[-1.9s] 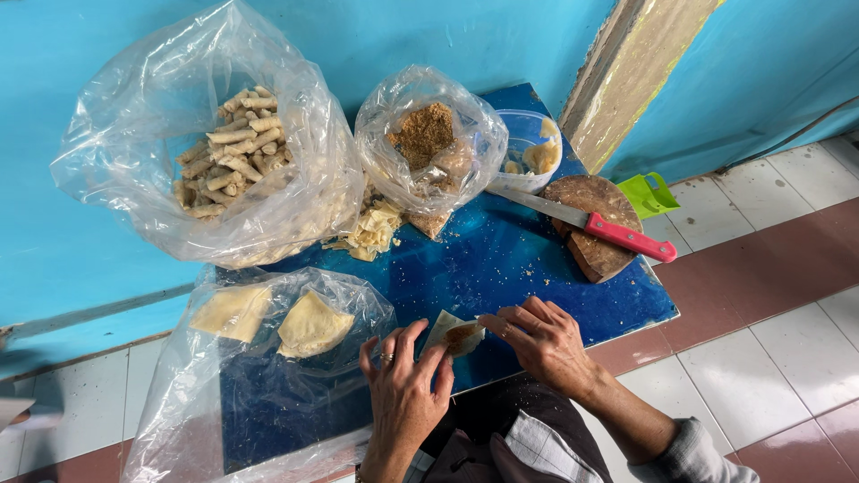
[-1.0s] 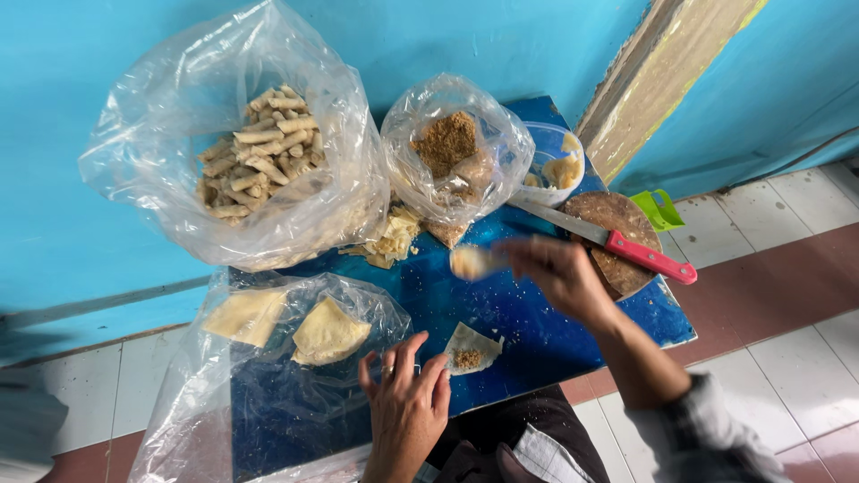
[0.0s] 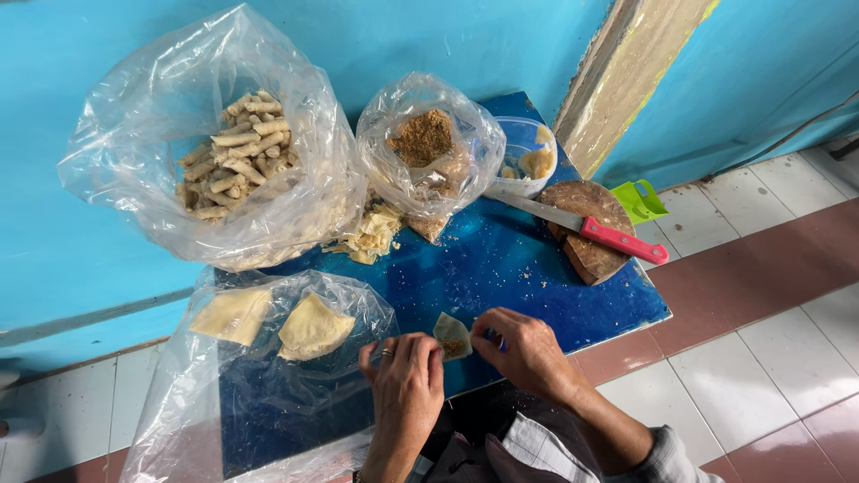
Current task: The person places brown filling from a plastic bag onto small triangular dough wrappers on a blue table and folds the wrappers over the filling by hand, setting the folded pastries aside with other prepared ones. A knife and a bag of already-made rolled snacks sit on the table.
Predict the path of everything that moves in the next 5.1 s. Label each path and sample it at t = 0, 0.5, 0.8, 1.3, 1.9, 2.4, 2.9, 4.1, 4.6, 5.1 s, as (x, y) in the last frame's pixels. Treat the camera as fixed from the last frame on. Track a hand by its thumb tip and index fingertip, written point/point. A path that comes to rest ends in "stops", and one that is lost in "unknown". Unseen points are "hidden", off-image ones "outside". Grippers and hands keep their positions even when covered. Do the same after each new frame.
small triangular dough wrapper: (452, 337) (448, 333) (444, 328) (445, 329) (444, 325) (441, 326) (442, 326) (444, 318) (395, 253) hidden
left hand: (439, 355)/(436, 352) (444, 357)/(445, 347) (440, 339)/(437, 334) (440, 352)/(440, 339) (441, 332)/(435, 329) (439, 328)/(436, 328) (441, 332)/(439, 329) (439, 322)/(435, 313) (336, 349)/(343, 348) (312, 342)/(298, 334)
right hand: (475, 341)/(477, 331) (461, 360)/(451, 343) (452, 340)/(455, 329) (456, 348)/(450, 336) (455, 343)/(453, 333) (452, 334)/(450, 325) (448, 323)/(452, 317) (456, 328)/(447, 309) (401, 265)/(395, 244) (333, 334)/(326, 323)

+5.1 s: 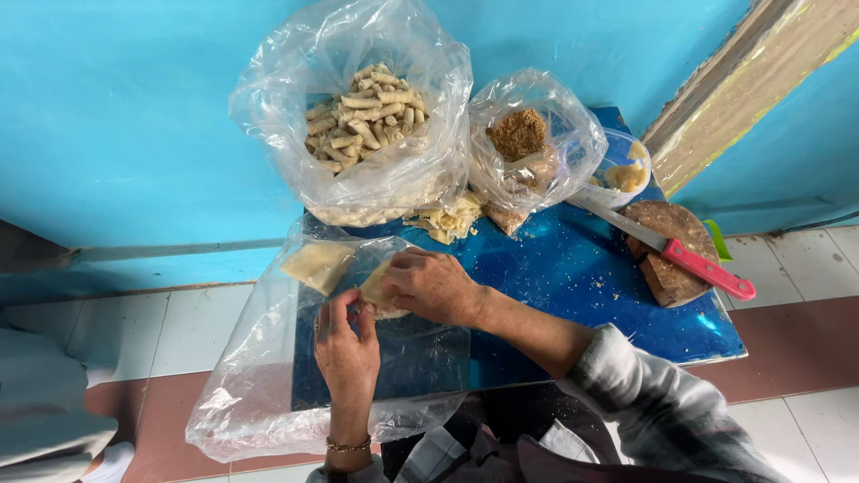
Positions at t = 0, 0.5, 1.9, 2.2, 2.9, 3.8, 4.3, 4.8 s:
small triangular dough wrapper: (377, 286) (377, 280) (503, 312) (504, 318) (504, 318) (507, 321) (513, 321) (517, 315)
left hand: (368, 306)/(356, 295) (364, 309)/(361, 303) (484, 344)/(486, 326) (479, 352)/(482, 331) (480, 357)/(486, 332) (484, 358)/(487, 335) (485, 357)/(489, 335) (488, 362)/(492, 342)
right hand: (391, 302)/(386, 290) (394, 293)/(391, 290) (526, 354)/(512, 334) (573, 267)/(569, 244) (609, 206)/(601, 196) (528, 318)/(496, 299) (549, 334)/(513, 315) (522, 160)/(523, 163)

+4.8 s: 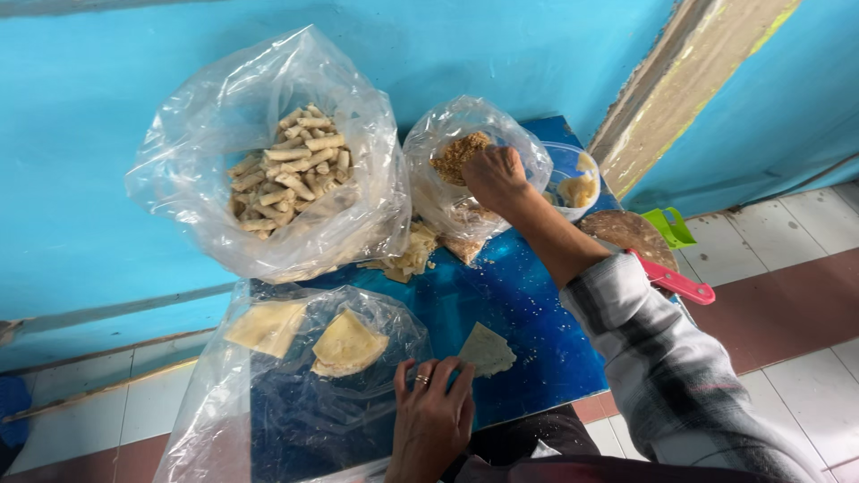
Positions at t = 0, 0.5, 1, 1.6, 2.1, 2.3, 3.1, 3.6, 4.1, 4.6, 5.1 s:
small translucent plastic spoon: (470, 166) (464, 168) (458, 170) (448, 177) (470, 172) (471, 172) (484, 323) (484, 336) (483, 342) (486, 351) (493, 178)
left hand: (467, 393)/(469, 371) (473, 395)/(474, 372) (463, 391)/(467, 368) (464, 389)/(466, 367) (459, 381)/(462, 362) (457, 380)/(461, 361) (450, 364)/(450, 344) (470, 339)/(456, 310) (475, 353)/(464, 314) (456, 366)/(449, 345) (452, 372)/(441, 357)
right hand: (480, 176)/(481, 179) (459, 163)/(459, 167) (478, 169)/(479, 173) (464, 170)/(464, 172) (485, 166)/(487, 168) (487, 169)/(488, 169) (521, 314)/(513, 309) (516, 341)/(506, 326) (521, 353)/(509, 336) (525, 351)/(513, 336) (524, 185)/(518, 180)

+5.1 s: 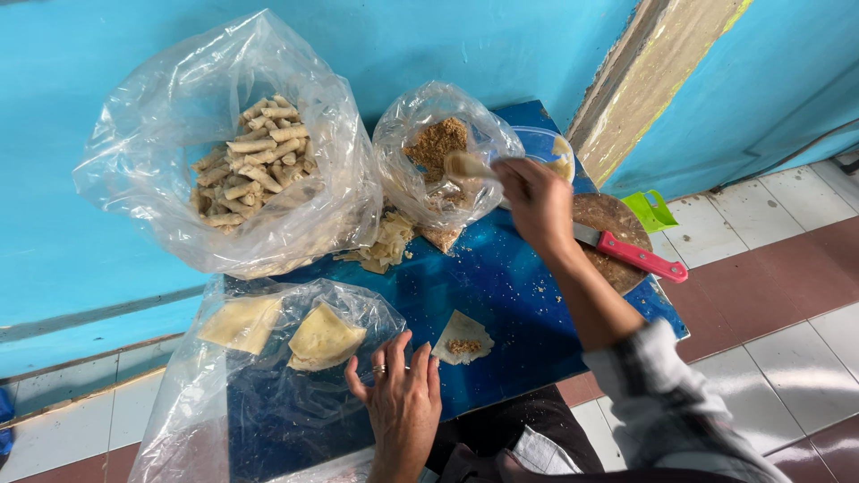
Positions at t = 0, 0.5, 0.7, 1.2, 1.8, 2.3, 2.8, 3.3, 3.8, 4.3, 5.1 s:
small triangular dough wrapper: (462, 339) (462, 339) (460, 338) (460, 336) (456, 327) (457, 328) (454, 325) (454, 325) (452, 322) (454, 317) (411, 261)
left hand: (437, 362)/(425, 348) (444, 361)/(434, 352) (440, 358)/(434, 347) (457, 364)/(450, 347) (448, 344)/(445, 337) (452, 347)/(452, 342) (453, 346)/(450, 338) (449, 339)/(446, 324) (450, 332)/(445, 321) (448, 328)/(447, 309) (404, 337)/(408, 336)
right hand: (502, 172)/(496, 167) (491, 320)/(493, 315) (488, 348)/(492, 335) (479, 352)/(475, 333) (461, 346)/(456, 336) (468, 352)/(462, 333) (458, 333)/(462, 328) (463, 335)/(463, 327) (463, 333)/(466, 323) (470, 327)/(460, 315) (432, 279)/(419, 261)

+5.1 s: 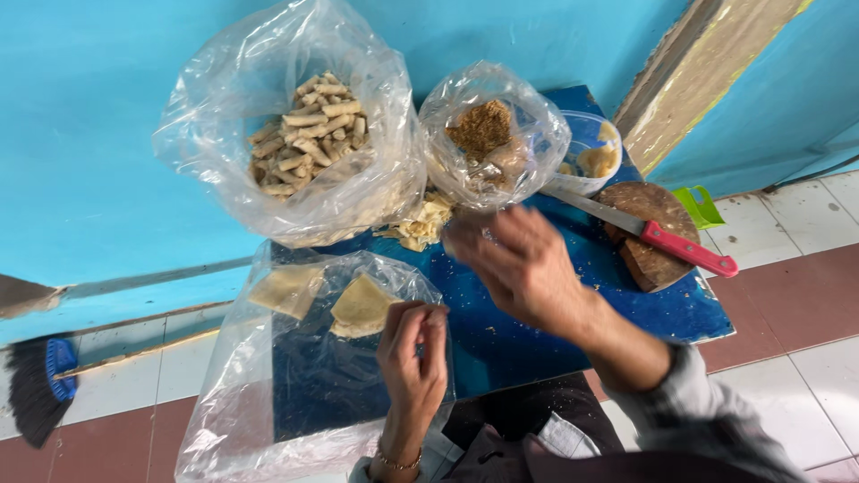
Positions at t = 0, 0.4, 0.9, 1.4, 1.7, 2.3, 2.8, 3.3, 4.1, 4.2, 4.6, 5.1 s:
small triangular dough wrapper: (452, 237) (317, 144) hidden hidden hidden hidden hidden hidden hidden hidden hidden hidden
small triangular dough wrapper: hidden hidden (361, 298) (359, 301) (358, 303) (400, 250) (501, 328) (497, 275) (499, 313) stops
left hand: (437, 314)/(441, 313) (349, 342)/(353, 338) (362, 339)/(360, 326) (373, 339)/(363, 315) (371, 339)/(361, 310) (367, 335)/(354, 311) (485, 337)/(471, 302) (456, 307)/(457, 292) (472, 346)/(476, 327) stops
right hand: (470, 257)/(458, 239) (356, 168)/(313, 142) (379, 310)/(372, 304) (371, 308)/(371, 298) (359, 301)/(363, 294) (413, 234)/(411, 237) (504, 295)/(493, 296) (505, 289)/(501, 279) (567, 205)/(576, 174) (564, 205)/(581, 179) (564, 205)/(566, 189) (560, 199)/(564, 181)

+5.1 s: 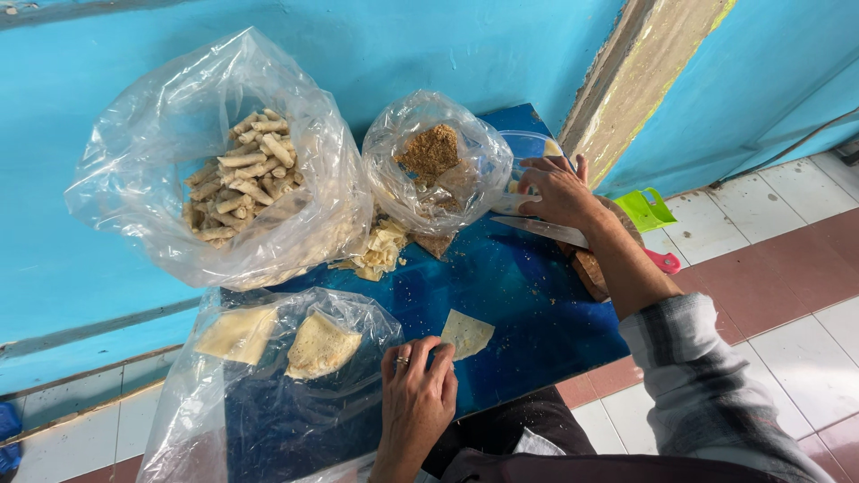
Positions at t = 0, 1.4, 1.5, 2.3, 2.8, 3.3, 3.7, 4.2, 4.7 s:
small translucent plastic spoon: hidden hidden hidden hidden (428, 167) (461, 250) (468, 330) (469, 338) (454, 176)
left hand: (447, 369)/(449, 351) (448, 364)/(446, 348) (448, 365)/(446, 350) (457, 369)/(455, 349) (449, 366)/(450, 351) (444, 360)/(443, 345) (447, 350)/(437, 330) (445, 346)/(439, 332) (440, 357)/(431, 346)
right hand: (521, 213)/(523, 195) (500, 320)/(478, 318) (496, 324)/(469, 320) (427, 165)/(429, 159) (436, 161)/(446, 168) (487, 249)/(488, 249) (488, 332)/(491, 318) (502, 338)/(488, 319) (475, 196)/(466, 178)

